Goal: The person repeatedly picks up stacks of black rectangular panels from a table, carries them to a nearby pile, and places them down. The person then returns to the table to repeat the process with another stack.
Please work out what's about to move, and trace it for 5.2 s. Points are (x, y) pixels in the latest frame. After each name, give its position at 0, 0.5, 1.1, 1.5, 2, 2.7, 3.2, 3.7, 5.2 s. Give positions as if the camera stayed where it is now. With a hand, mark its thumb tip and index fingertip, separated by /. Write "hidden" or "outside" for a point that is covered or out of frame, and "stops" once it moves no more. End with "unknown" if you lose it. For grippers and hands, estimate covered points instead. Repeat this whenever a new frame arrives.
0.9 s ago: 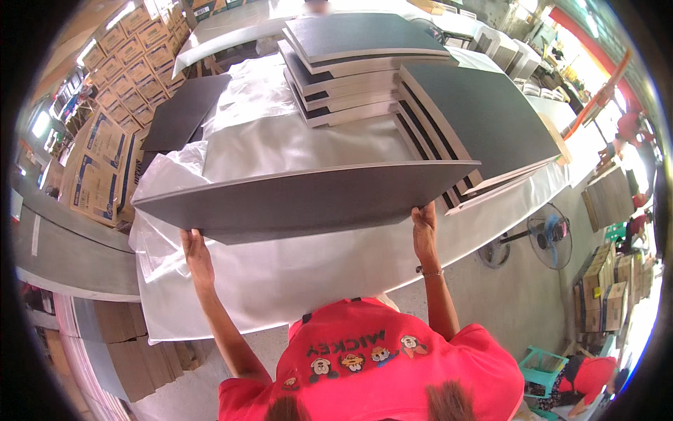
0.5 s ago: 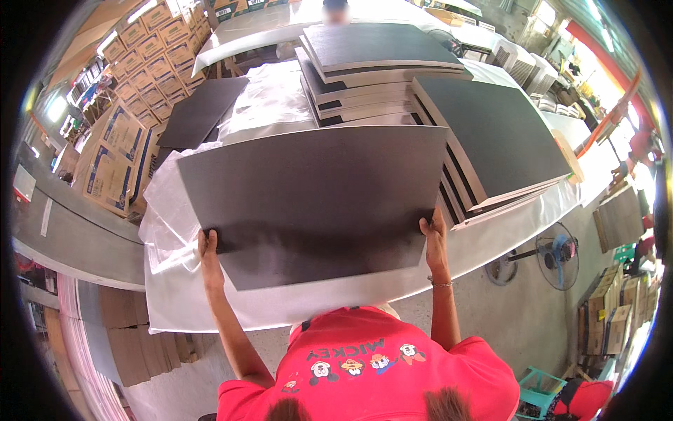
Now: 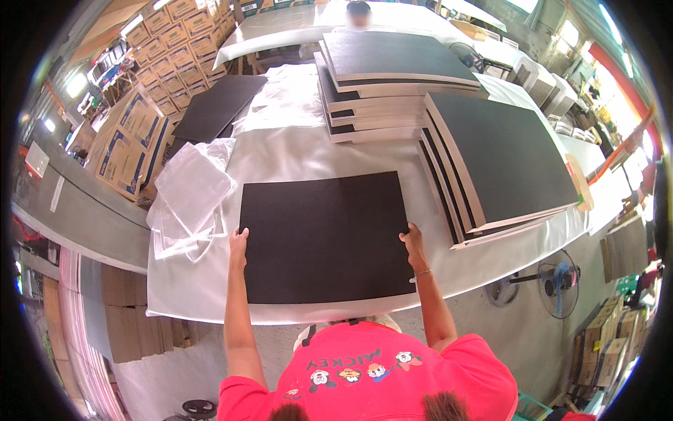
thin stack of black panels: (324, 239) (319, 244) (318, 245) (314, 241) (338, 221) (323, 247) (322, 247) (322, 237) (351, 222)
left hand: (249, 227)/(243, 227) (249, 268)/(235, 261) (269, 310)/(238, 290) (271, 301)/(244, 284) (276, 295)/(253, 278) (267, 298)/(253, 284) (240, 276)/(242, 271) (218, 255)/(221, 231) (266, 243)/(241, 201)
right hand: (401, 234)/(403, 225) (392, 237)/(394, 231) (394, 238)/(401, 226) (399, 230)/(406, 223) (413, 216)/(417, 210) (418, 244)/(420, 235) (408, 242)/(412, 240) (417, 244)/(418, 227) (420, 245)/(419, 230)

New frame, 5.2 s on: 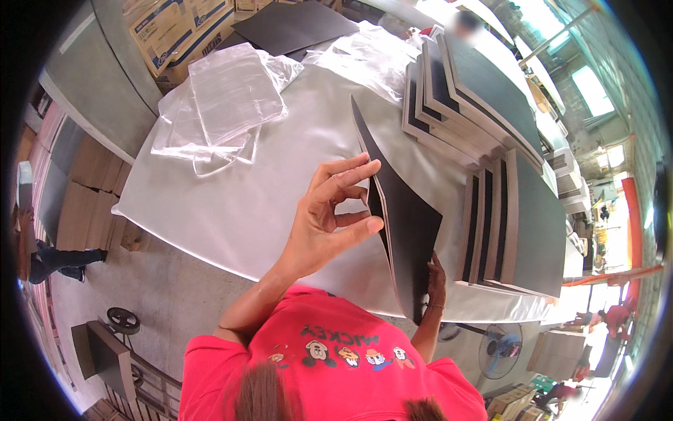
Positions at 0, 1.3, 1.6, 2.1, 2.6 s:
thin stack of black panels: (405, 221) (391, 212) (390, 214) (382, 213) (361, 221)
left hand: (381, 226)/(377, 164) (354, 215)/(335, 184) (361, 215)/(331, 188) (349, 209)/(324, 182) (267, 185)/(273, 165)

